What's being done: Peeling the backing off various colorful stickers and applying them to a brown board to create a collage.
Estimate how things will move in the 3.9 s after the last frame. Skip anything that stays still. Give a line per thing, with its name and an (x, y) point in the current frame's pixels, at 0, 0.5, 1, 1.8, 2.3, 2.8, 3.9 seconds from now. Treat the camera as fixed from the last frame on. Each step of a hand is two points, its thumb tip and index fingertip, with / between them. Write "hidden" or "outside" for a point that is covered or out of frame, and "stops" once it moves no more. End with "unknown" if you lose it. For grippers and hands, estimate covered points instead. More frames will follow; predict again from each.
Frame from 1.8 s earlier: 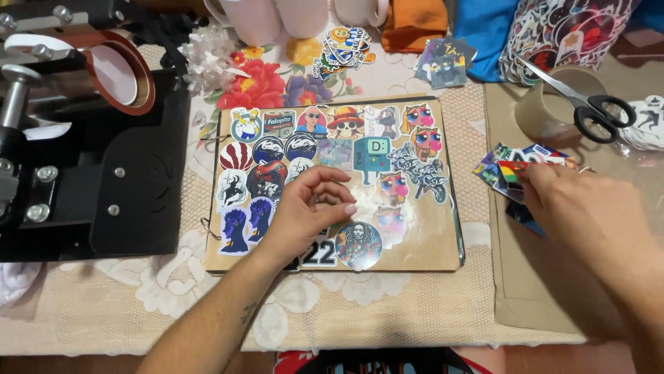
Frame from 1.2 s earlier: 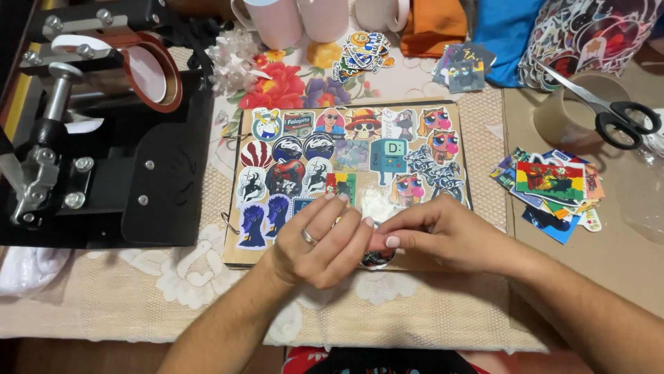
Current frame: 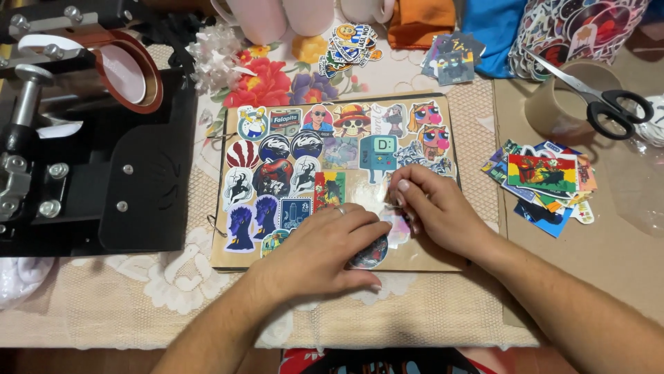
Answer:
round Bob Marley sticker: (368, 248) (367, 249) (376, 226) (374, 255) (370, 217) (382, 201) (362, 212)
left hand: (383, 280)/(384, 230) (370, 233)/(369, 236) (375, 257)/(376, 258) (357, 227)/(361, 239) (375, 220)/(369, 215) (366, 222)/(365, 188) (375, 231)/(365, 186)
right hand: (403, 182)/(389, 190) (385, 198)/(388, 207) (392, 198)/(387, 217) (381, 235)/(384, 254) (385, 218)/(378, 227) (398, 195)/(389, 209) (378, 226)/(388, 237)

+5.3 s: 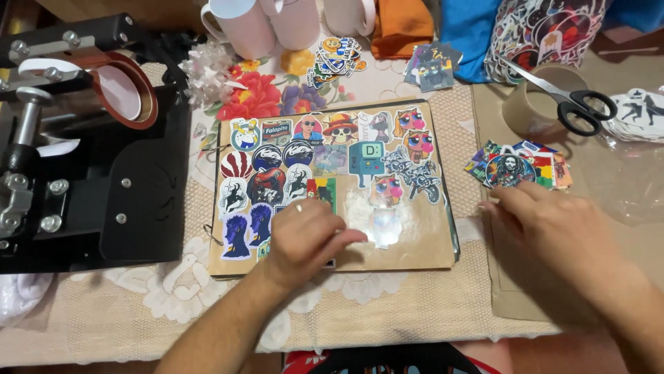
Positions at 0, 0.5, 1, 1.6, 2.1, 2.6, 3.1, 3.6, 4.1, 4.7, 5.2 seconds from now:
Powerpuff Girl bubblegum sticker: (386, 225) (386, 225) (386, 225) (386, 225) (393, 216) (354, 186) (345, 189) (348, 190) (355, 207) (353, 214) (364, 215)
left hand: (366, 236)/(341, 233) (360, 250)/(350, 248) (366, 239)/(348, 235) (379, 250)/(376, 240) (385, 228)/(381, 225) (345, 192)/(348, 181) (343, 193)/(342, 186) (339, 192)/(340, 185) (352, 206)/(349, 186) (369, 236)/(362, 194) (359, 225)/(357, 172)
right hand: (485, 214)/(498, 216) (376, 254)/(367, 245) (383, 241)/(381, 242) (401, 155)/(395, 156) (404, 168)/(399, 176) (392, 171)/(386, 168) (406, 163)/(387, 170) (436, 179)/(421, 194) (444, 174)/(425, 195) (373, 226)/(373, 232) (382, 217)/(387, 228)

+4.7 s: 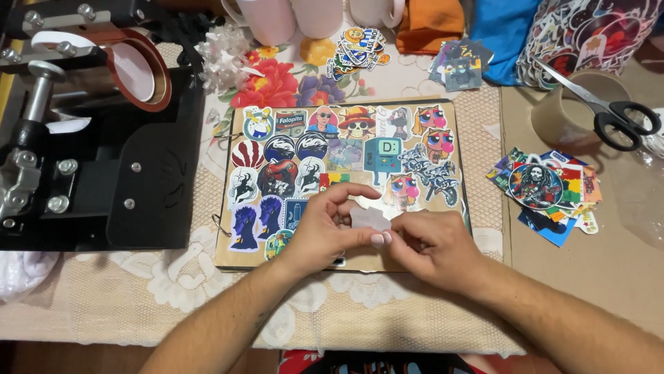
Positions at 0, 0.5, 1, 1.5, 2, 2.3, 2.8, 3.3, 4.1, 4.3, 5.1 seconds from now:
Powerpuff Girl bubblegum sticker: (369, 218) (382, 219) (386, 217) (557, 182) (554, 191) stops
black and white number 22 sticker: (338, 260) (338, 260) (338, 260) (338, 260) (338, 260) (338, 260) (338, 260) (338, 260) (375, 230) (371, 237) (350, 228)
left hand: (384, 240)/(378, 196) (374, 229)/(376, 173) (371, 221)/(372, 178) (347, 189)/(353, 187) (356, 194)/(362, 196) (341, 202)/(346, 199) (335, 225)/(325, 228) (335, 233)/(338, 219) (352, 224)/(363, 231) (347, 227)/(353, 238) (341, 184)/(355, 175)
right hand: (389, 231)/(387, 236) (399, 222)/(403, 234) (404, 220)/(412, 234) (557, 210)/(568, 218) (363, 208)/(354, 192) (369, 183)/(367, 184) (350, 207)/(344, 206) (351, 208)/(346, 205) (384, 177)/(365, 181) (387, 183)/(372, 194) (357, 223)/(359, 230)

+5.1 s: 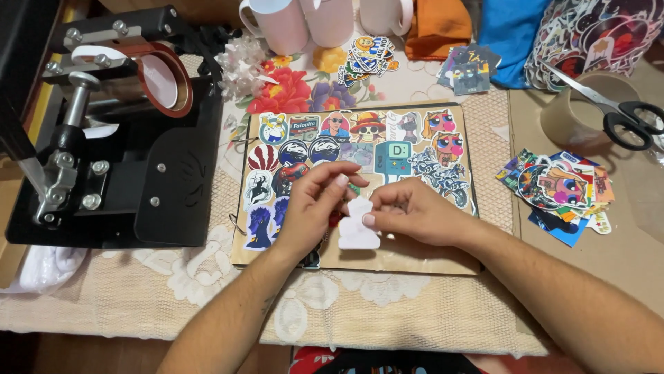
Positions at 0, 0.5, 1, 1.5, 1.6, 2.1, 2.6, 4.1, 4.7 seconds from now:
black and white number 22 sticker: (359, 225) (364, 205) (372, 199) (369, 198) (368, 198) (555, 183) stops
green sticker of a man in a hat: (309, 260) (309, 260) (309, 260) (309, 260) (309, 260) (309, 260) (303, 252) (368, 184) (361, 209)
left hand: (351, 184)/(364, 176) (369, 218)/(362, 188) (354, 198)/(355, 152) (352, 194)/(352, 163) (352, 194)/(353, 165) (302, 248)/(301, 231) (298, 266)/(300, 235) (346, 193)/(346, 170) (372, 216)/(360, 172)
right hand: (366, 222)/(368, 228) (372, 206)/(380, 214) (382, 195)/(390, 204) (378, 189)/(382, 203) (378, 188)/(382, 200) (554, 205)/(556, 201) (353, 241)/(335, 230) (385, 195)/(384, 199) (380, 206)/(380, 212)

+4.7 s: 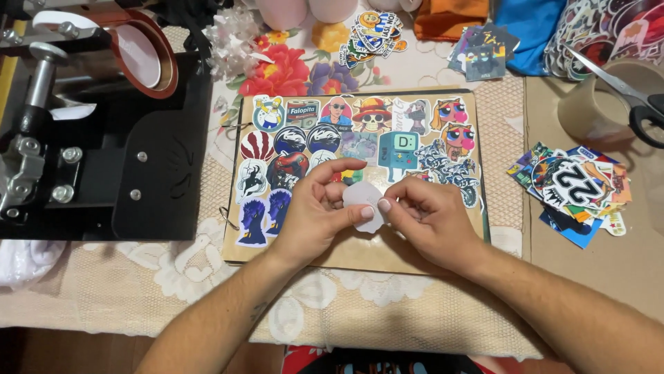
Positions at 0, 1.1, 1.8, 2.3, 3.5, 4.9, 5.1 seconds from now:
green sticker of a man in a hat: (364, 206) (381, 187) (552, 183) stops
blue postage stamp sticker: (309, 220) (309, 220) (309, 220) (309, 220) (309, 220) (358, 185) (352, 186)
left hand: (375, 213)/(363, 164) (353, 200)/(358, 161) (342, 184)/(324, 148) (316, 163)/(317, 131) (310, 202)/(305, 204) (358, 200)/(331, 147) (358, 200)/(342, 159)
right hand: (384, 201)/(384, 208) (403, 183)/(399, 188) (481, 212)/(480, 189) (337, 174)/(329, 164) (334, 201)/(323, 191) (369, 183)/(380, 198) (363, 188)/(385, 206)

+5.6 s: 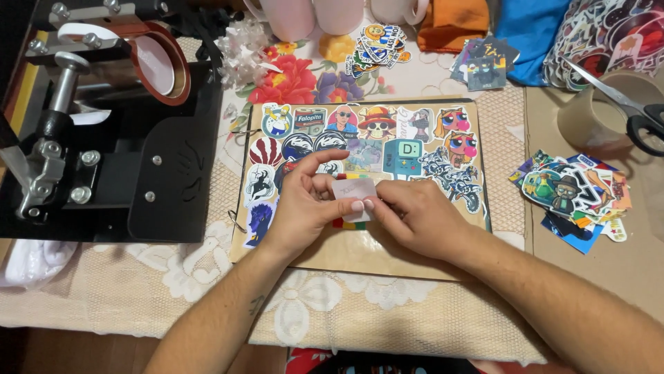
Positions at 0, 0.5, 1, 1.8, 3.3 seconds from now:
blue postage stamp sticker: (355, 197) (359, 196) (357, 197) (366, 189) (572, 193)
left hand: (368, 209)/(349, 155) (359, 202)/(349, 143) (363, 211)/(345, 148) (352, 193)/(349, 146) (347, 187)/(352, 169)
right hand: (372, 198)/(386, 216) (373, 194)/(385, 214) (373, 197)/(388, 216) (382, 191)/(387, 202) (409, 144)/(393, 150)

